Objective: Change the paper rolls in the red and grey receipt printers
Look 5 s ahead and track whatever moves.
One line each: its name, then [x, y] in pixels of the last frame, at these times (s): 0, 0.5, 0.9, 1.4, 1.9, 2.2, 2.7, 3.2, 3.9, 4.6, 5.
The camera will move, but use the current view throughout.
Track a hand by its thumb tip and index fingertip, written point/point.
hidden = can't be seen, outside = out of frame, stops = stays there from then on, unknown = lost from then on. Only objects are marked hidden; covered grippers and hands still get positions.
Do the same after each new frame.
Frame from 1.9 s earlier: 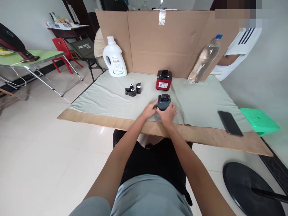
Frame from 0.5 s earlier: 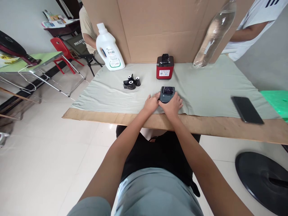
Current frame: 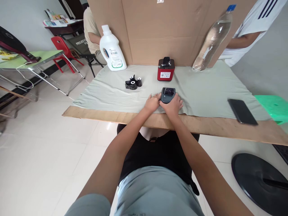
thin black paper roll: hidden hidden hidden hidden hidden [169, 92] [168, 91] [169, 83] [156, 84] [156, 79] [147, 79]
left hand: [158, 101]/[163, 93] [158, 101]/[163, 93] [157, 100]/[163, 94] [160, 99]/[166, 87] [160, 101]/[163, 86] [160, 101]/[164, 86] [157, 97]/[157, 82] [156, 91]/[156, 87] [155, 85]/[154, 88] [157, 89]/[152, 83] [161, 97]/[163, 97]
right hand: [161, 102]/[175, 94] [161, 102]/[175, 93] [161, 102]/[176, 93] [178, 98]/[177, 92] [182, 85]/[180, 80] [179, 80]/[177, 78] [173, 94]/[170, 94] [171, 88]/[170, 86] [157, 87]/[156, 86] [155, 77]/[156, 78] [145, 78]/[147, 76]

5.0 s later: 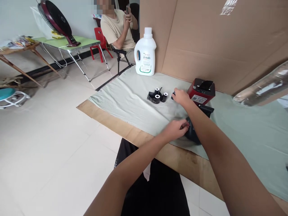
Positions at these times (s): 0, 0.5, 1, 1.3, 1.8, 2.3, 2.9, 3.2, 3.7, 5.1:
grey receipt printer: [193, 131] [193, 131] [196, 123] [196, 128] [201, 131] [198, 132] [198, 132] [200, 131] stops
black paper roll: [157, 99] [157, 99] [158, 101] [163, 105] [208, 116] [202, 122] [202, 120] [201, 122] [200, 123] [203, 124]
left hand: [187, 128]/[189, 127] [186, 127]/[189, 126] [186, 129]/[186, 131] [185, 129]/[185, 131] [197, 134]/[197, 122] [195, 124]/[197, 113] [191, 124]/[192, 116] [193, 135]/[189, 134] [193, 135]/[198, 135] [193, 130]/[196, 118]
right hand: [172, 94]/[174, 92] [169, 92]/[173, 86] [159, 101]/[158, 99] [167, 106]/[165, 102] [218, 116]/[208, 115] [214, 118]/[201, 120] [204, 125]/[203, 119] [202, 125]/[202, 120] [200, 124]/[199, 120] [204, 124]/[203, 117]

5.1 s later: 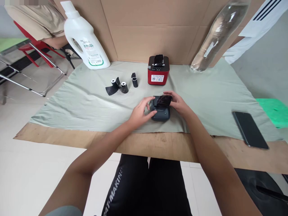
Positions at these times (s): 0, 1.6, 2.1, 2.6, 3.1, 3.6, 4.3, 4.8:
grey receipt printer: [161, 110] [183, 81] [183, 75] [184, 78] stops
red receipt printer: [158, 70] [158, 70] [158, 70] [159, 70] [158, 88] [157, 101] [158, 101] [157, 103]
left hand: [155, 112]/[154, 99] [153, 116]/[155, 106] [153, 117]/[156, 107] [158, 75]/[156, 64] [147, 107]/[144, 87] [142, 122]/[142, 103] [145, 102]/[144, 86] [145, 101]/[149, 88]
right hand: [164, 102]/[163, 95] [176, 89]/[188, 78] [176, 83]/[197, 67] [155, 79]/[164, 65] [157, 101]/[168, 83] [156, 114]/[168, 97] [160, 111]/[169, 95] [159, 111]/[170, 94]

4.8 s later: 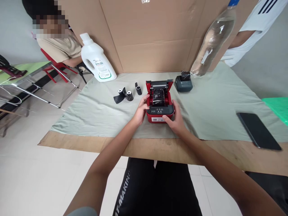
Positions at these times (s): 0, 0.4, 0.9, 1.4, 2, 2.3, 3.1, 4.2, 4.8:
black paper roll: [158, 97] [160, 100] [160, 97] [131, 90] [99, 81] [100, 84] hidden [108, 95] [108, 95]
black paper roll: [121, 94] [121, 94] [121, 94] [121, 94] [121, 94] [121, 94] [121, 93] [159, 99] [158, 100]
left hand: [149, 107]/[151, 94] [153, 101]/[155, 106] [155, 101]/[159, 101] unknown
right hand: [162, 115]/[171, 99] [162, 115]/[171, 98] [163, 115]/[170, 98] [163, 115]/[170, 99] [163, 115]/[169, 99] [163, 115]/[169, 99] [163, 115]/[169, 99] [163, 116]/[169, 99] [169, 110]/[171, 97]

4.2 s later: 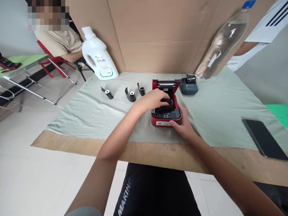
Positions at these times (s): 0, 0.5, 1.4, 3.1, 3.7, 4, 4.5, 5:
grey receipt printer: [189, 86] [189, 86] [189, 86] [192, 86] [183, 95] [170, 107] stops
red receipt printer: [166, 111] [165, 111] [166, 112] [164, 81] stops
left hand: [167, 104]/[169, 105] [165, 104]/[159, 109] [167, 98]/[167, 102] [151, 80]/[152, 78] [163, 108]/[164, 99] [159, 109]/[163, 102] [158, 109]/[162, 105] [155, 111]/[161, 107]
right hand: [169, 120]/[175, 103] [176, 115]/[177, 101] [173, 100]/[168, 84] [172, 87]/[181, 73] [175, 102]/[190, 93] [162, 114]/[177, 105] stops

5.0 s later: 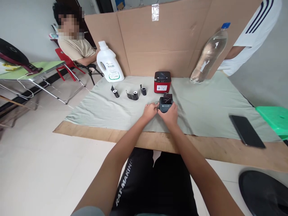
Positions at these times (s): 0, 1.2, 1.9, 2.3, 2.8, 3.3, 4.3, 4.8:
black paper roll: hidden hidden hidden hidden hidden hidden [166, 101] [167, 94]
left hand: [155, 108]/[160, 104] [155, 105]/[160, 102] [155, 109]/[159, 104] [155, 109]/[159, 105] [154, 105]/[156, 102] [158, 103]/[158, 93] [157, 106]/[161, 95] [154, 98]/[155, 97]
right hand: [159, 110]/[171, 102] [159, 110]/[172, 102] [159, 111]/[173, 101] [159, 111]/[173, 101] [159, 111]/[172, 102] [176, 100]/[170, 97] [169, 102]/[165, 101] [169, 96]/[168, 95]

